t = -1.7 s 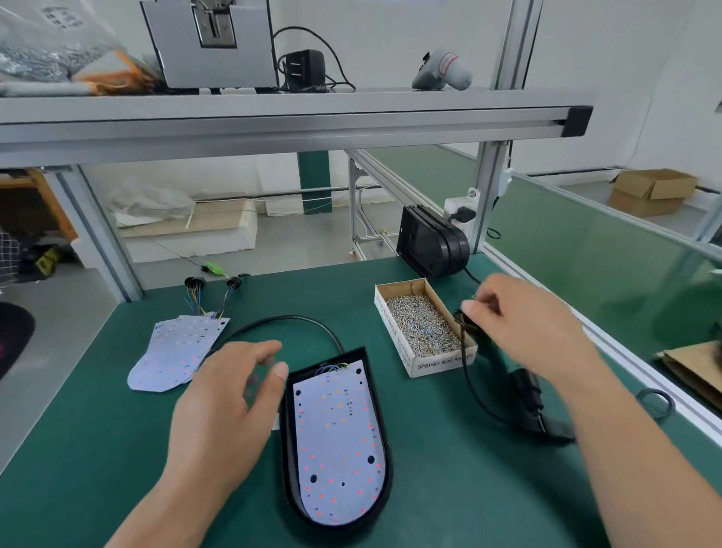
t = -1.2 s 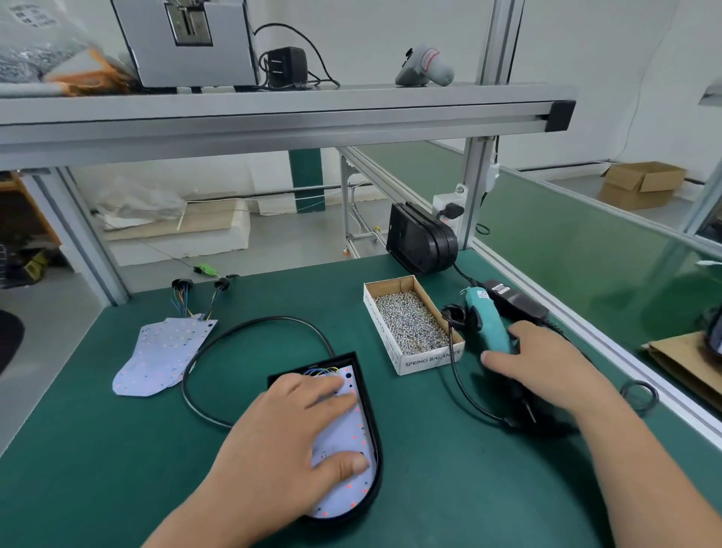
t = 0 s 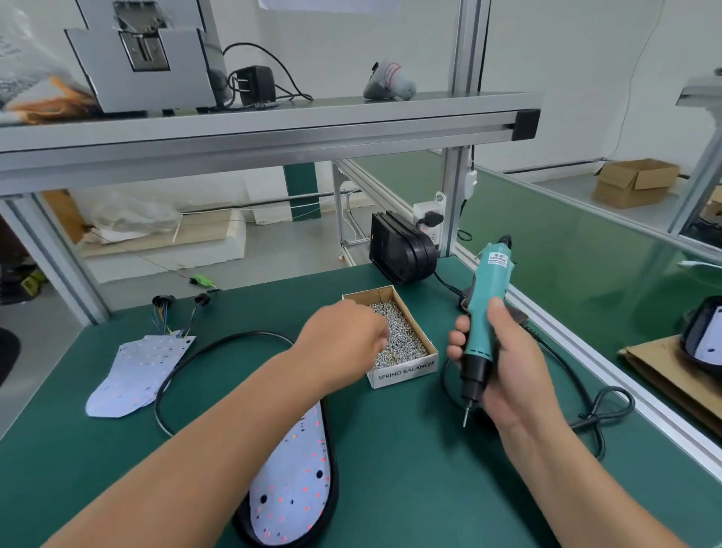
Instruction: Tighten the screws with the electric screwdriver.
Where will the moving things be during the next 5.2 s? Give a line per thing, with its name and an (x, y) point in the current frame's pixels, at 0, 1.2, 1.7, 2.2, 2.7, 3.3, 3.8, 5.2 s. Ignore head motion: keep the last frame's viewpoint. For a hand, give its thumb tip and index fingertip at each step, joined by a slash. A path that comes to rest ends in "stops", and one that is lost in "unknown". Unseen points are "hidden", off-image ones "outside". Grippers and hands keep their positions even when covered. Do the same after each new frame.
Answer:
teal electric screwdriver: (485, 320) (489, 327) (492, 329) (487, 329) (395, 286) (348, 323) (347, 327) (337, 346)
small silver screw: hidden hidden hidden (255, 344) (268, 390) (298, 416) (302, 422) (303, 452)
left hand: (379, 332)/(379, 340) (385, 339)/(396, 346) (378, 305)/(392, 310) (255, 346)/(261, 339) (260, 396)/(263, 395) (271, 433)/(278, 418) (275, 438)/(276, 423) (287, 458)/(274, 424)
right hand: (489, 298)/(462, 305) (479, 301)/(467, 305) (482, 302)/(461, 303) (482, 299)/(463, 303) (393, 250)/(375, 248) (353, 286)/(345, 288) (348, 291)/(338, 293) (330, 312)/(327, 318)

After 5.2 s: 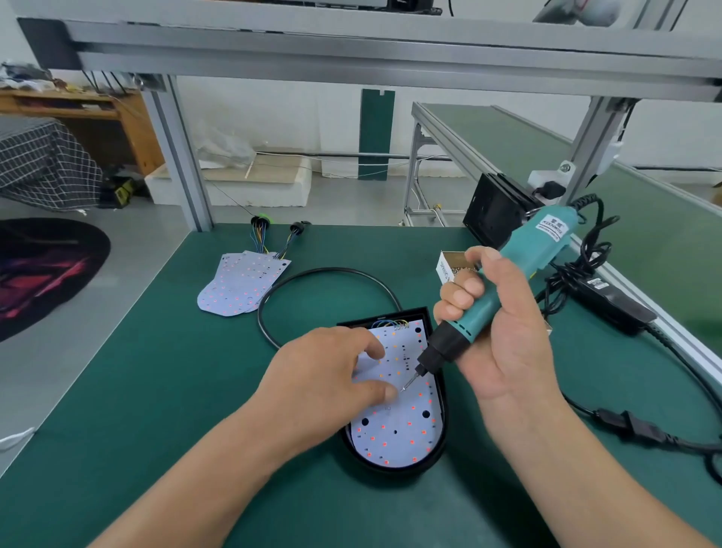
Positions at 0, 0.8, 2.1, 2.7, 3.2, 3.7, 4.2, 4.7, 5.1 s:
teal electric screwdriver: (502, 285) (473, 297) (516, 282) (546, 281) (543, 282) (549, 281) (543, 281) (540, 283) (531, 281)
small silver screw: (403, 389) (400, 429) stops
left hand: (395, 389)/(380, 355) (401, 390)/(378, 355) (391, 374)/(374, 362) (341, 317)/(354, 313) (378, 338)/(395, 345) (396, 358)/(408, 360) (409, 378)/(410, 363) stops
right hand: (477, 252)/(471, 259) (429, 292)/(428, 288) (470, 270)/(451, 259) (522, 250)/(518, 249) (517, 253)/(511, 251) (527, 249)/(519, 244) (520, 248)/(510, 246) (513, 251)/(505, 250) (500, 252)/(497, 253)

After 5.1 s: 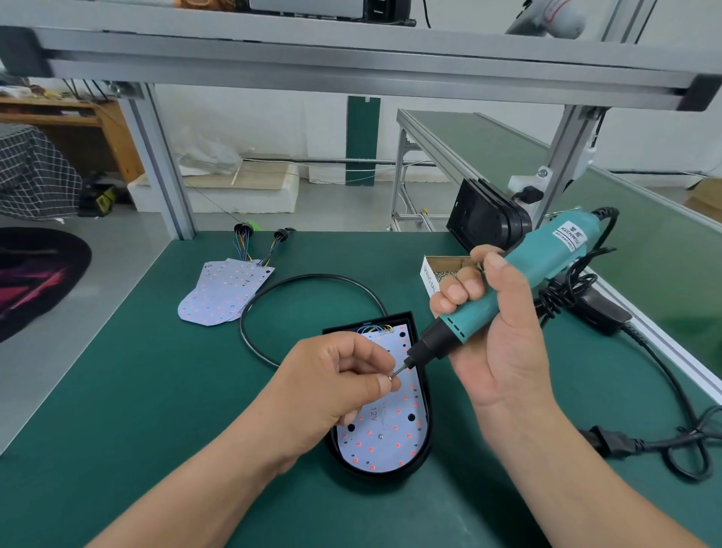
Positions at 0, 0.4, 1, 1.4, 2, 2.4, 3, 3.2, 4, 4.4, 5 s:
teal electric screwdriver: (508, 285) (510, 289) (533, 276) (519, 273) (497, 265) (483, 260) (527, 274) (552, 273) (524, 279) (524, 279) (535, 276)
small silver screw: (391, 376) (399, 366) (416, 341) (417, 350) (413, 354) (413, 355) hidden hidden hidden hidden hidden
left hand: (395, 387)/(390, 370) (395, 376)/(394, 357) (415, 389)/(393, 376) (417, 381)/(390, 384) (418, 378)/(389, 385) (416, 381)/(392, 389) (385, 360)/(391, 352) (323, 329)/(348, 309) (336, 315)/(349, 318) (357, 335)/(364, 335) (387, 365)/(394, 363)
right hand: (477, 257)/(474, 258) (489, 256)/(483, 262) (504, 246)/(505, 254) (482, 249)/(485, 258) (453, 255)/(458, 261) (435, 266)/(436, 263) (508, 247)/(496, 242) (536, 241)/(523, 240) (502, 256)/(495, 249) (501, 258)/(495, 249) (510, 249)/(505, 244)

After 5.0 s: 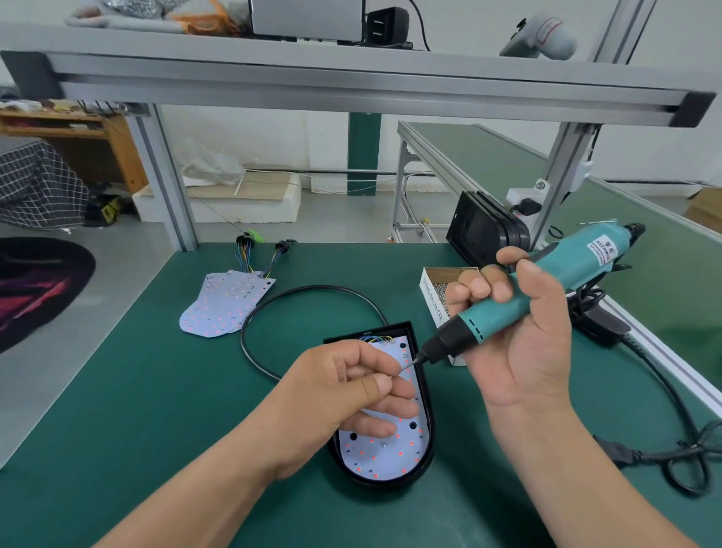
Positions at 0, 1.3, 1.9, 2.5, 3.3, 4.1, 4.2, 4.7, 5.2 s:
black casing with white LED board: (380, 404) (380, 404) (380, 404) (380, 404) (411, 409) (403, 427) stops
teal electric screwdriver: (530, 290) (517, 293) (518, 293) (509, 298) (500, 292) (484, 292) (481, 293) (476, 289) (476, 286)
small silver screw: (393, 377) (394, 375) (395, 374) (386, 370) (385, 365) (372, 372) (369, 374) stops
left hand: (385, 378)/(392, 376) (380, 381)/(387, 374) (383, 383)/(391, 376) (369, 359)/(379, 329) (379, 397)/(347, 329) (376, 389)/(372, 339) (374, 392)/(371, 344) stops
right hand: (506, 263)/(500, 259) (492, 265)/(484, 264) (488, 268)/(485, 265) (493, 264)/(483, 270) (473, 265)/(470, 271) (456, 269)/(454, 275) (451, 270)/(451, 276) (442, 270)/(443, 274) (440, 271)/(442, 272)

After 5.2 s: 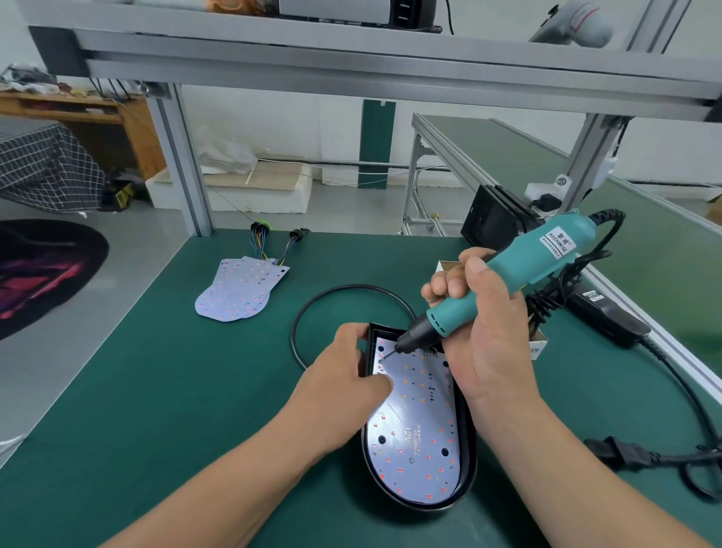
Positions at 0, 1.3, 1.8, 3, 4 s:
black casing with white LED board: (417, 417) (414, 419) (406, 399) (374, 400) (381, 403)
teal electric screwdriver: (499, 279) (501, 275) (565, 305) (587, 355) (590, 357)
left hand: (384, 382)/(384, 334) (381, 381)/(386, 341) (370, 361)/(376, 326) (361, 331)/(365, 338) (365, 326)/(371, 335)
right hand: (462, 262)/(464, 263) (446, 276)/(438, 259) (548, 271)/(548, 279) (559, 325)/(574, 323) (400, 343)/(403, 335)

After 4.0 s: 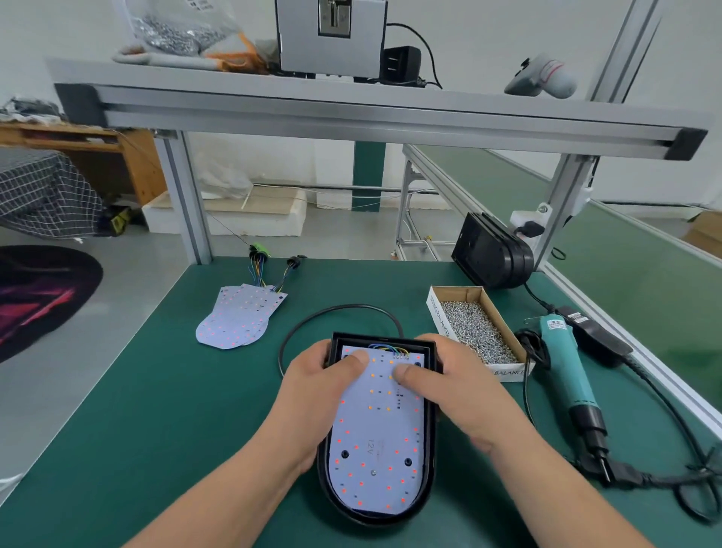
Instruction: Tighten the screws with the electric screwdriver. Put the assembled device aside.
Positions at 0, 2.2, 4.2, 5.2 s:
black casing with white LED board: (378, 427) (391, 417) hidden hidden
left hand: (361, 353)/(367, 361) (355, 370)/(366, 358) unknown
right hand: (395, 369)/(398, 360) (409, 363)/(395, 337) unknown

